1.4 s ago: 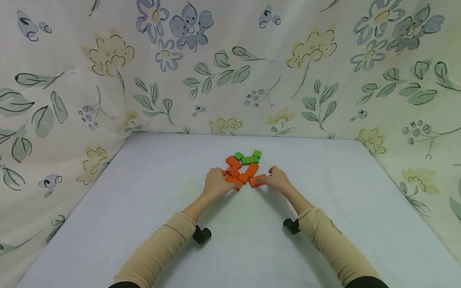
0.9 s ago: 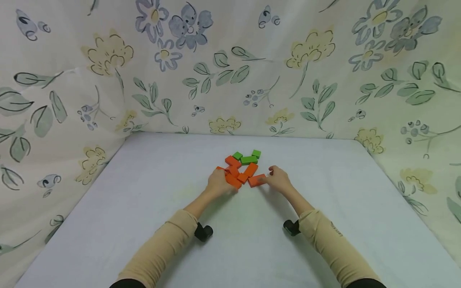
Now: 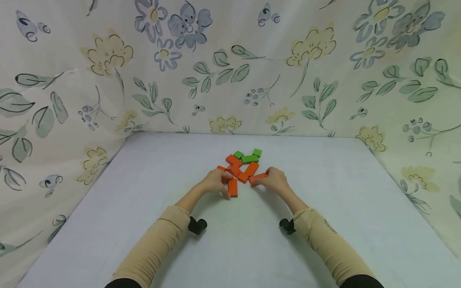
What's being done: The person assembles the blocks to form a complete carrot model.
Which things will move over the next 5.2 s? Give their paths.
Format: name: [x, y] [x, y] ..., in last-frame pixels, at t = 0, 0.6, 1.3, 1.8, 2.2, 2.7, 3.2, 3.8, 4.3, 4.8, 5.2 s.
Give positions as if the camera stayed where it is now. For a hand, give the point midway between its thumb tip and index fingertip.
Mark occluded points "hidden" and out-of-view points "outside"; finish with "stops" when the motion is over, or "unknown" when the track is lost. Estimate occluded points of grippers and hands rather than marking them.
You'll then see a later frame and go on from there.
orange rectangular block: [259, 179] [258, 179] [254, 187] [247, 191] [244, 188] stops
right hand: [259, 179] [258, 182] [255, 187] [245, 192] [243, 187] [242, 187] [242, 187] [256, 167] [253, 169] [255, 171] [260, 174]

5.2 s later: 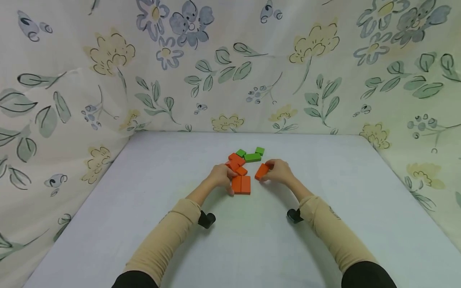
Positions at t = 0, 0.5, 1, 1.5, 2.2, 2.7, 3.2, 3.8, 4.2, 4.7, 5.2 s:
orange rectangular block: [261, 172] [262, 177] [260, 183] [260, 185] [259, 185] stops
small orange square block: [242, 171] [242, 171] [242, 171] [242, 171] [242, 171] [242, 171] [244, 171] [255, 170] [256, 171] [256, 169] [250, 181]
right hand: [263, 172] [261, 177] [259, 183] [257, 184] [255, 185] [246, 169] [243, 172] [256, 171] [256, 172] [256, 170] [251, 182]

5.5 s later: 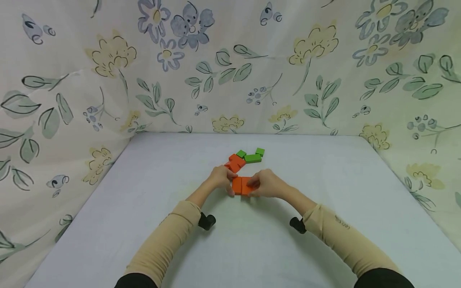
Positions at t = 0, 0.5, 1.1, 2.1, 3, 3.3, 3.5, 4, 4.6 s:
small orange square block: [249, 188] [243, 202] [242, 199] stops
small orange square block: hidden hidden hidden hidden [225, 167] [226, 166] [227, 165] [239, 165] [250, 186]
right hand: [247, 192] [244, 204] [245, 203] [243, 186] [227, 167] [228, 172] [230, 172] [240, 166] [253, 188]

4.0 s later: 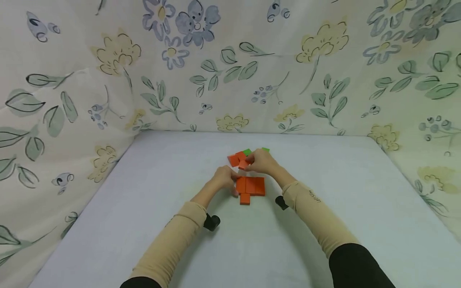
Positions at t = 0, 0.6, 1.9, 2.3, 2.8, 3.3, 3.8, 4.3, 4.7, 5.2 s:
small orange square block: [243, 165] [255, 187] [255, 199] stops
orange rectangular block: [241, 156] [241, 156] [241, 156] [241, 156] [241, 156] [241, 156] [240, 157] [244, 159] [250, 163] [252, 166]
right hand: [245, 166] [257, 189] [258, 201] [258, 201] [256, 174] [250, 164] [244, 164] [250, 166] [254, 166] [258, 170]

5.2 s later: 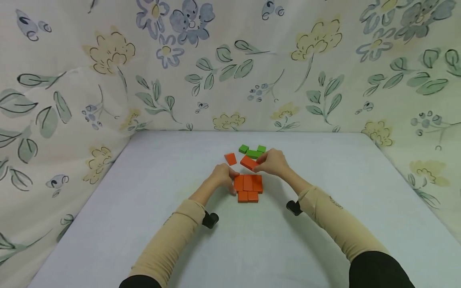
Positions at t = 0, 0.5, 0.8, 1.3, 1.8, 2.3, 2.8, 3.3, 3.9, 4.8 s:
orange rectangular block: [249, 163] [249, 184] [248, 200] [249, 209] stops
right hand: [255, 168] [256, 187] [255, 203] [256, 211] [256, 210] [255, 211] [255, 209] [253, 187] [238, 156] [237, 161]

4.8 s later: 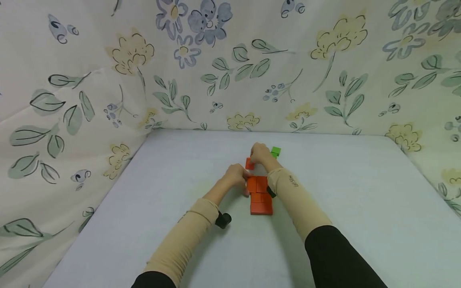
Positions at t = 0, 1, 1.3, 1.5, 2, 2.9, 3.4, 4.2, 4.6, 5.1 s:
orange triangular block: [249, 163] [258, 167] [260, 168] [261, 168] [262, 166] [267, 172] [266, 198] [264, 214] stops
right hand: [251, 162] [259, 166] [262, 169] [263, 169] [266, 165] [273, 175] [272, 200] [271, 217] stops

